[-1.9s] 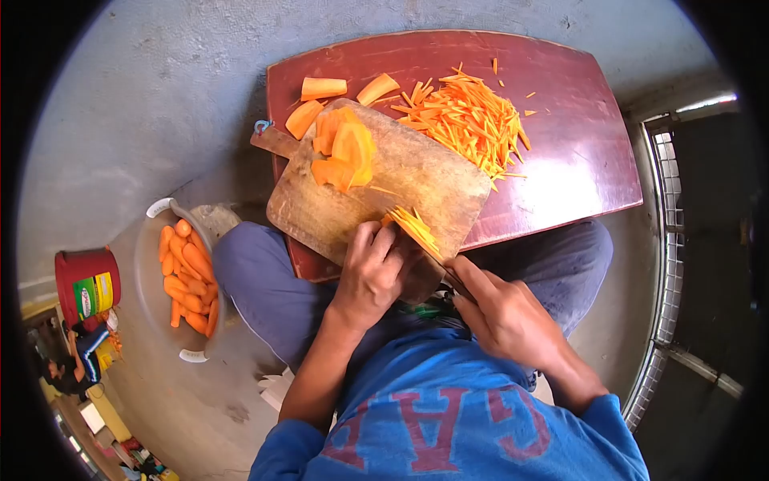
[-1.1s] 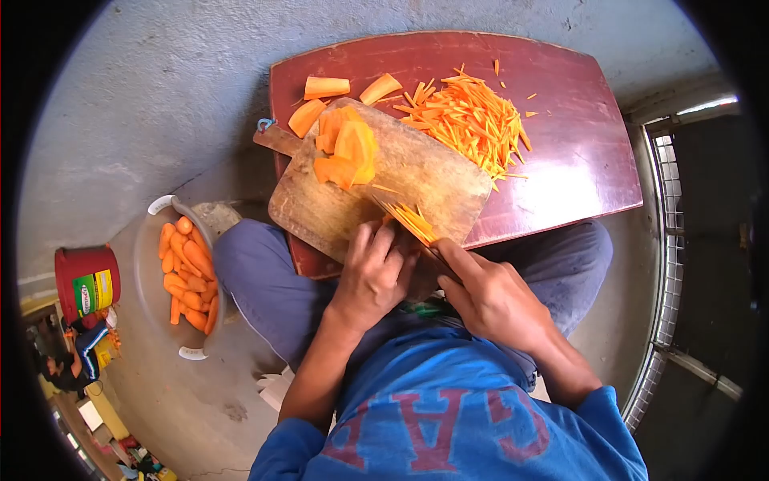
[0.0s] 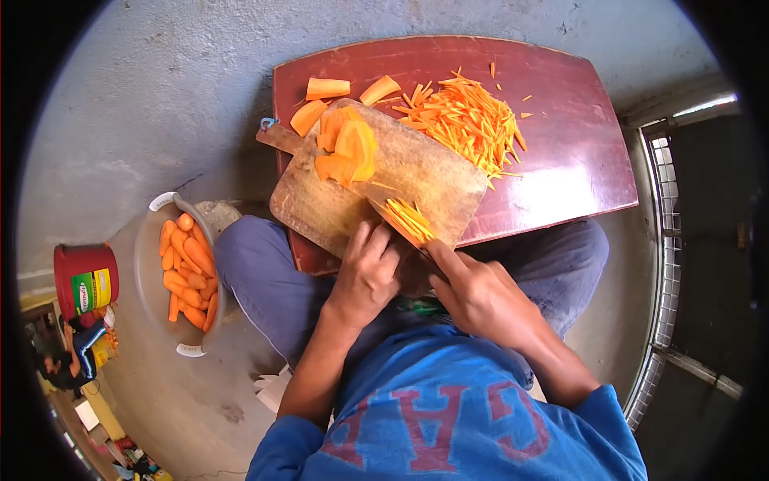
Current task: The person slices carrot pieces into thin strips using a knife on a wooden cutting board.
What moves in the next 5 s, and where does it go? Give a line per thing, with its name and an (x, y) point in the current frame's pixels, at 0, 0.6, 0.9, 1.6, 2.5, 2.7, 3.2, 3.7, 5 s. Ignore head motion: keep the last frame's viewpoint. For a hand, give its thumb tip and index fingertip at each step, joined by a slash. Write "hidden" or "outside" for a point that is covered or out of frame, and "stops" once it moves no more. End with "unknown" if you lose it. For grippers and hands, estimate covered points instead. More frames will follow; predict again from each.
kitchen knife: (413, 242) (422, 257) (408, 242) (408, 241) (410, 251) (406, 248) (396, 248) (414, 264) (405, 256)
left hand: (397, 257)/(405, 237) (393, 262)/(402, 242) (396, 262)/(403, 241) (388, 265)/(397, 247) (392, 267)/(394, 258) (388, 269)/(393, 258) (392, 266)/(398, 250) (390, 267)/(393, 256) (389, 269)/(391, 254)

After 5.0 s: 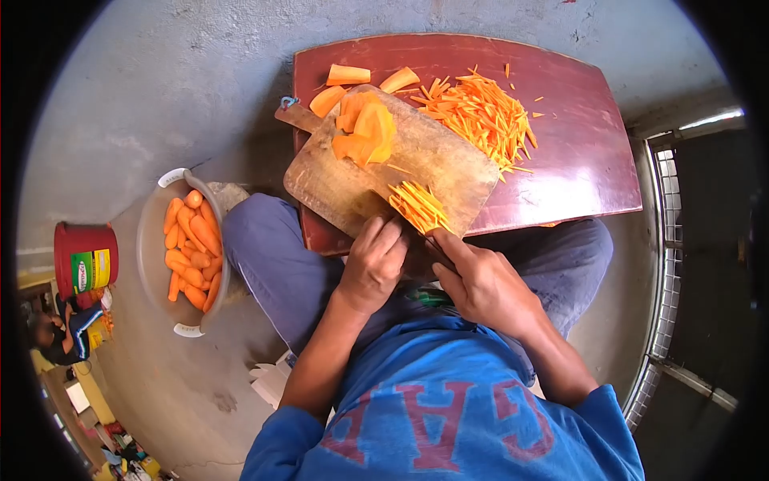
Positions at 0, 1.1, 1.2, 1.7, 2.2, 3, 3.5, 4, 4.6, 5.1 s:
kitchen knife: (419, 236) (424, 240) (422, 234) (437, 245) (454, 226) (515, 125) (517, 165) (498, 176) (453, 229) (456, 233)
stack of carrot slices and strips: (376, 129) (376, 129) (376, 129) (376, 129) (376, 129) (376, 129) (377, 126) (382, 121) (406, 220) (406, 213)
left hand: (401, 251)/(404, 236) (402, 251)/(405, 230) (402, 252)/(406, 229) (403, 251)/(407, 227) (387, 229)/(393, 222) (385, 216)/(380, 204) (383, 137)/(363, 99) (390, 120)/(379, 91) (412, 250)/(398, 200) (411, 236)/(404, 197)
right hand: (442, 276)/(436, 240) (439, 274)/(436, 240) (437, 269)/(433, 235) (448, 281)/(444, 244) (466, 263)/(462, 226) (528, 133)/(520, 122) (527, 185)/(518, 162) (502, 205)/(499, 173) (468, 268)/(464, 223) (469, 266)/(466, 223)

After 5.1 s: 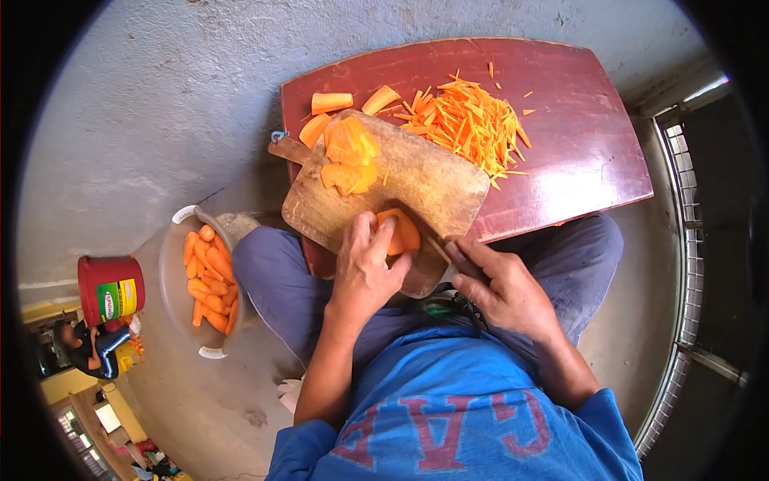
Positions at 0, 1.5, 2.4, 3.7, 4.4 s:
kitchen knife: (442, 251) (417, 246) (421, 260) (409, 260) (415, 269)
left hand: (405, 255)/(393, 219) (403, 251)/(398, 222) (399, 255)/(396, 235) (384, 268)/(391, 249) (393, 274)/(397, 254)
right hand: (457, 283)/(452, 239) (434, 282)/(426, 246) (440, 301)/(433, 264) (428, 297)/(422, 262) (433, 308)/(421, 268)

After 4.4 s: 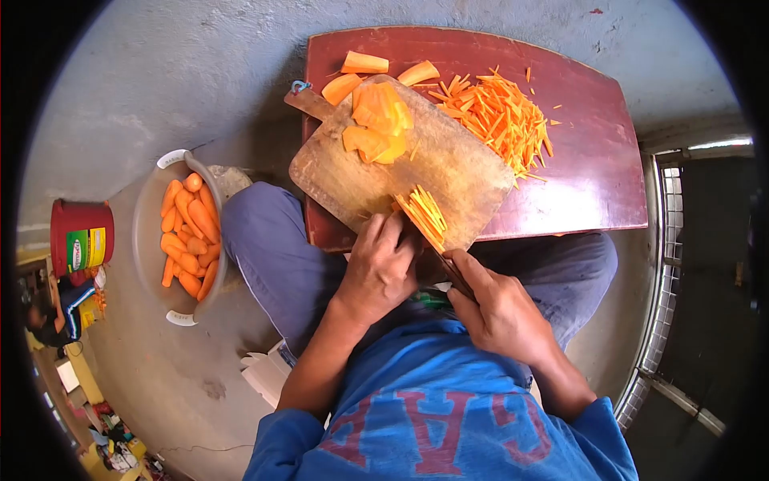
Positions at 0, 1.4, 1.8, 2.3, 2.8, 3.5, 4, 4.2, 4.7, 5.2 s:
kitchen knife: (440, 254) (438, 261) (432, 255) (426, 248) (428, 255) (424, 248) (425, 249) (425, 249) (421, 243) (431, 243)
left hand: (407, 256)/(417, 236) (405, 255)/(414, 242) (402, 257)/(410, 243) (391, 252)/(402, 241) (394, 253)/(408, 236) (394, 252)/(407, 236) (391, 253)/(407, 234) (393, 251)/(407, 235) (391, 251)/(408, 233) (374, 226)/(371, 218)
right hand: (453, 298)/(447, 254) (452, 302)/(448, 261) (450, 302)/(445, 260) (444, 289)/(438, 253) (447, 296)/(442, 251) (440, 291)/(435, 251) (442, 290)/(438, 253) (439, 288)/(435, 251) (433, 283)/(429, 250) (458, 287)/(448, 247)

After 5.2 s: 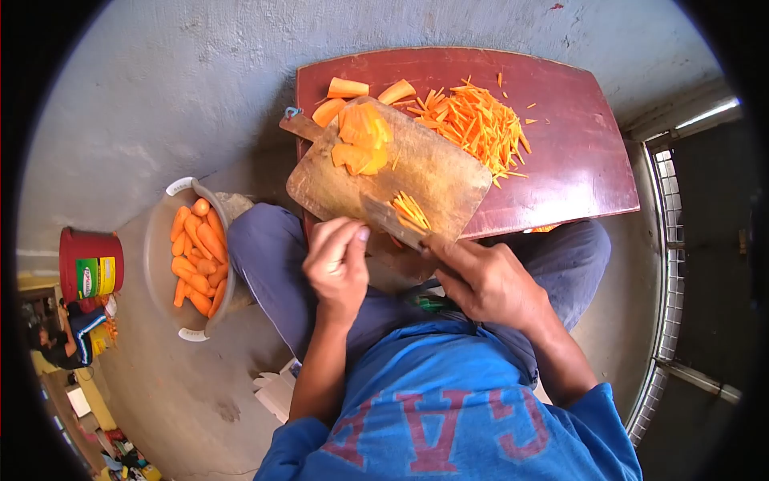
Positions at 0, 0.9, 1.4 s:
kitchen knife: (412, 237) (435, 240) (406, 257)
left hand: (362, 229)/(360, 222) (419, 208)/(416, 168) (329, 182)/(324, 174)
right hand: (442, 276)/(428, 238) (450, 286)/(429, 249) (433, 295)/(423, 261)

